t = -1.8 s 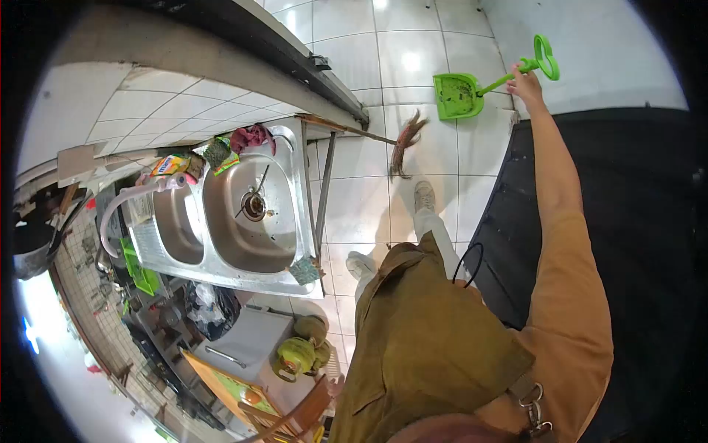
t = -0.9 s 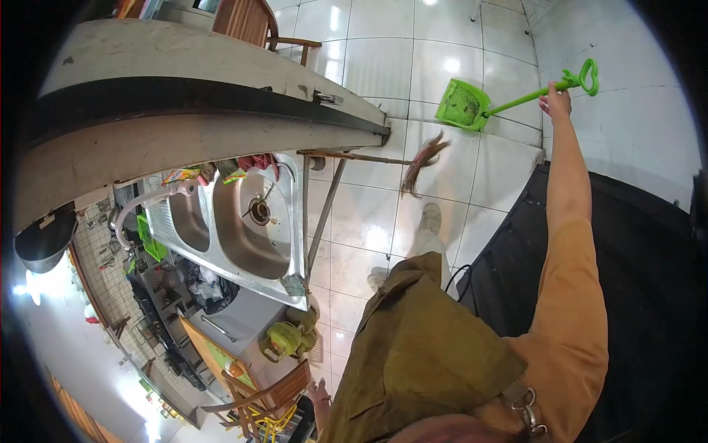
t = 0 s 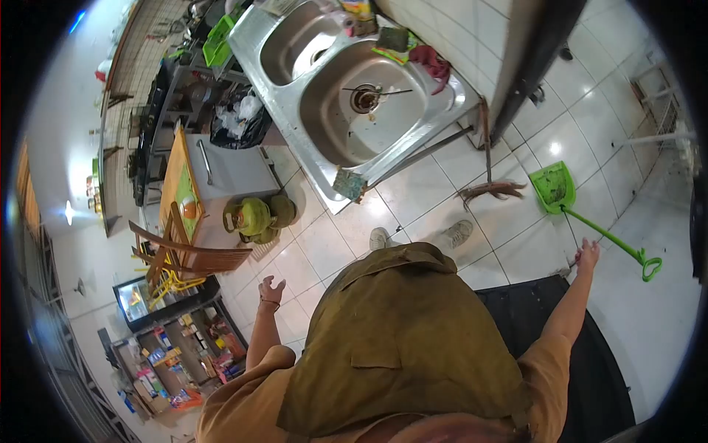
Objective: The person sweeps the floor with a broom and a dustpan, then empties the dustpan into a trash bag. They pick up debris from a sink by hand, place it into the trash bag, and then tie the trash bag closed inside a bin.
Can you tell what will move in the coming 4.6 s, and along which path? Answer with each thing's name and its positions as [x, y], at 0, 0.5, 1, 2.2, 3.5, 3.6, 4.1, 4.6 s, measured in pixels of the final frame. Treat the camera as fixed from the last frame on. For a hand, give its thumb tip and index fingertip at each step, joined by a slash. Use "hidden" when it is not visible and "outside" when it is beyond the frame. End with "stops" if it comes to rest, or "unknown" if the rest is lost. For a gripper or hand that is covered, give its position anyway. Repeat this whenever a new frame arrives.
thin dark stick: [378, 91] [378, 91] [369, 91] [227, 95] hidden hidden [199, 120] hidden
metal sink strainer cup: [321, 56] [321, 56] [321, 56] [321, 56] [310, 53] [291, 46] [215, 101] [242, 108]
left hand: [284, 283]/[271, 277] [276, 278]/[267, 275] [231, 242]/[227, 240] [217, 150]/[221, 153] [222, 139]/[227, 147] [225, 141]/[229, 148] [219, 144]/[219, 149] [213, 143]/[215, 145]
right hand: [584, 236]/[593, 238] [387, 124]/[388, 116] [379, 99]/[382, 93] [219, 111]/[222, 108] [291, 51]/[304, 48] [271, 54]/[282, 48] [200, 106]/[204, 105] [227, 110]/[228, 111]

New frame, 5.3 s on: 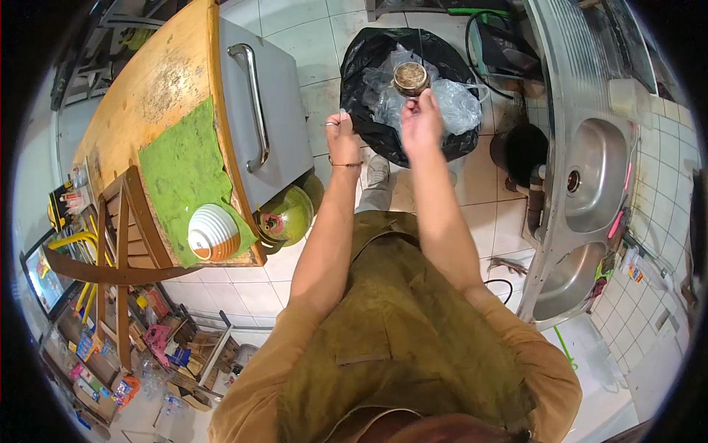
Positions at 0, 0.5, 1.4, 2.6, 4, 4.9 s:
black trash bag: [409, 97] [429, 93] [462, 118] [454, 116] [446, 110] [426, 104]
metal sink strainer cup: [410, 79] [374, 98] [581, 189] [573, 181] stops
round metal sink strainer with wide rim: [560, 253] [560, 253] [560, 253] [557, 247] [578, 257] [468, 110]
right hand: [412, 93]/[407, 94] [398, 103]/[392, 101] [601, 216]/[599, 214] [561, 252]/[557, 252] [581, 264]/[582, 262] [490, 123]/[486, 118]

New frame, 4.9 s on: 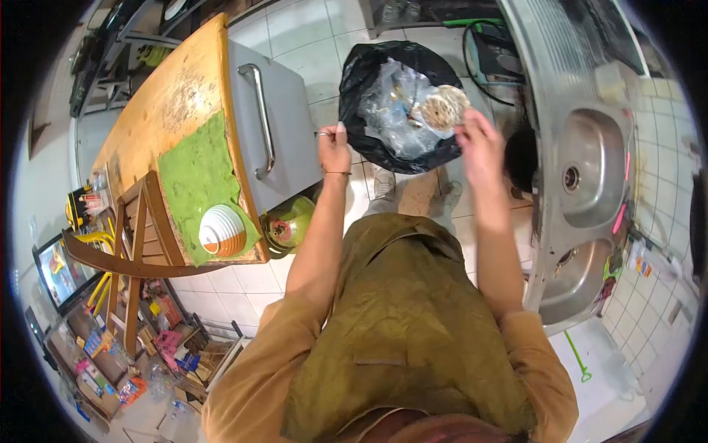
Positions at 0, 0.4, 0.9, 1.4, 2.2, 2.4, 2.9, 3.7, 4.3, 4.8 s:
round metal sink strainer with wide rim: [444, 109] [394, 107] [388, 100] [443, 119] [566, 254] stops
bits of food scraps: [551, 282] [551, 282] [551, 282] [551, 282] [551, 282] [551, 282] [551, 282] [541, 285] [539, 252] [540, 246]
left hand: [341, 125]/[341, 130] [351, 117]/[350, 121] [353, 112]/[353, 117] [353, 116]/[350, 119] [361, 142]/[345, 134] [358, 144]/[342, 134] [368, 148]/[354, 140] [362, 150]/[347, 140] [364, 152]/[349, 144] [357, 150]/[343, 142]
right hand: [463, 118]/[461, 114] [407, 113]/[405, 111] [395, 108]/[392, 107] [462, 134]/[456, 132] [566, 262]/[568, 260] [575, 265]/[577, 261] [552, 283]/[557, 275] [543, 287]/[544, 287] [549, 261]/[549, 259] [553, 257]/[551, 250]

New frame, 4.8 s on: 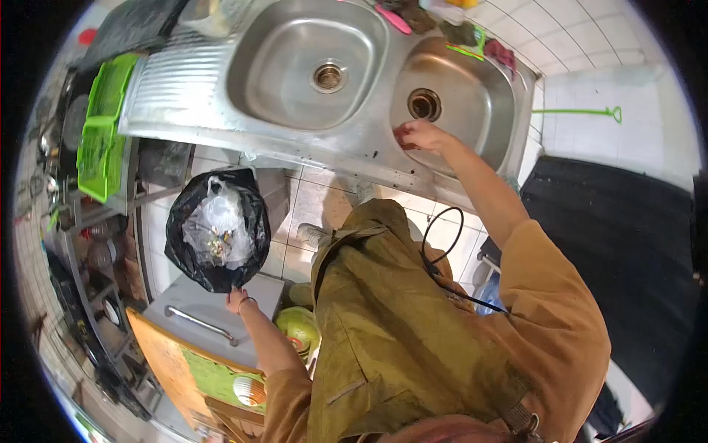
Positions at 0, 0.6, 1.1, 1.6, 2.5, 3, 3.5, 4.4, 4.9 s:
black trash bag: [218, 230] [225, 223] [225, 225] [240, 216] stops
bits of food scraps: [403, 135] [219, 161] [221, 239] [221, 239] [221, 239] [221, 239] hidden hidden hidden
white plastic straw: hidden hidden hidden [523, 79] [531, 82] [191, 237] hidden hidden hidden
left hand: [233, 285]/[227, 289] [235, 284]/[229, 291] [237, 285]/[232, 292] [243, 290]/[244, 292] [248, 325]/[244, 327] [225, 308]/[222, 308] [150, 291]/[149, 287] unknown
right hand: [399, 140]/[393, 138] [169, 230]/[166, 223] [264, 169]/[261, 161] [489, 107]/[493, 101] [536, 95]/[535, 92] [202, 238]/[200, 233] [186, 151]/[188, 144] unknown

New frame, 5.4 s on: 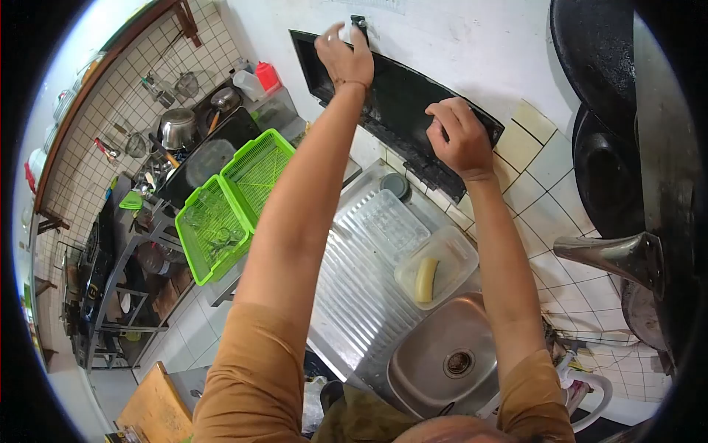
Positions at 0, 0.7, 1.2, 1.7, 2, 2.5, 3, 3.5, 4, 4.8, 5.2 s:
black trash bag: [316, 393] [316, 393] [316, 393] [316, 393] [316, 393] [316, 393] [305, 386] [300, 393] stops
black hinged shelf board: [398, 109] [396, 110] [396, 107] [386, 126] [283, 312] stops
left hand: [355, 34]/[343, 30] [353, 25]/[342, 30] [355, 27]/[344, 32] [375, 67]/[368, 69] [243, 349]/[233, 334] outside [263, 432]/[259, 430] [268, 436]/[262, 435] [264, 437]/[257, 434] [261, 429]/[257, 430] [244, 427]/[246, 431]
right hand: [442, 120]/[435, 111] [440, 121]/[434, 113] [442, 120]/[435, 111] [435, 128]/[427, 120] [361, 236]/[357, 220] [337, 395]/[342, 387] [349, 403]/[351, 401] [326, 434]/[321, 432] [332, 422]/[336, 416] [332, 385]/[336, 379] [340, 372]/[343, 365]

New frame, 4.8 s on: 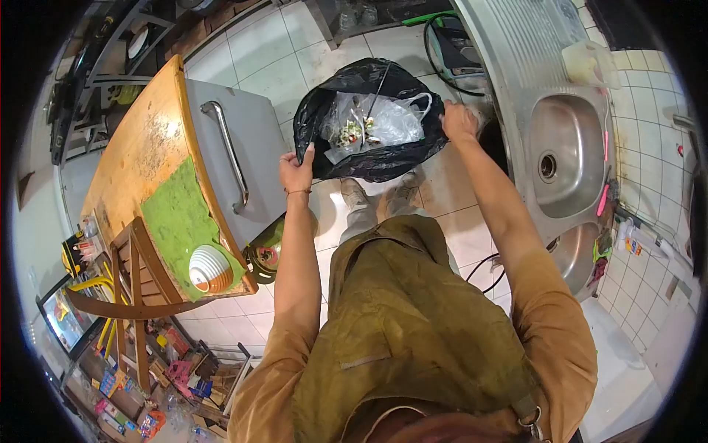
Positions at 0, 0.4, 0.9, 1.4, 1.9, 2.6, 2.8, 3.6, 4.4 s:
left hand: [309, 149]/[298, 155] [284, 143]/[281, 153] [286, 138]/[283, 148] [296, 134]/[289, 136] [296, 159]/[303, 151] [305, 164]/[310, 160] [301, 163]/[306, 159] [305, 156]/[299, 155] [307, 160]/[298, 158]
right hand: [448, 110]/[453, 106] [466, 98]/[468, 95] [453, 90]/[458, 86] [439, 65]/[435, 59] [458, 77]/[449, 74] [393, 69]/[383, 55] [386, 106]/[375, 105] [381, 95]/[376, 92] [381, 71]/[380, 66]

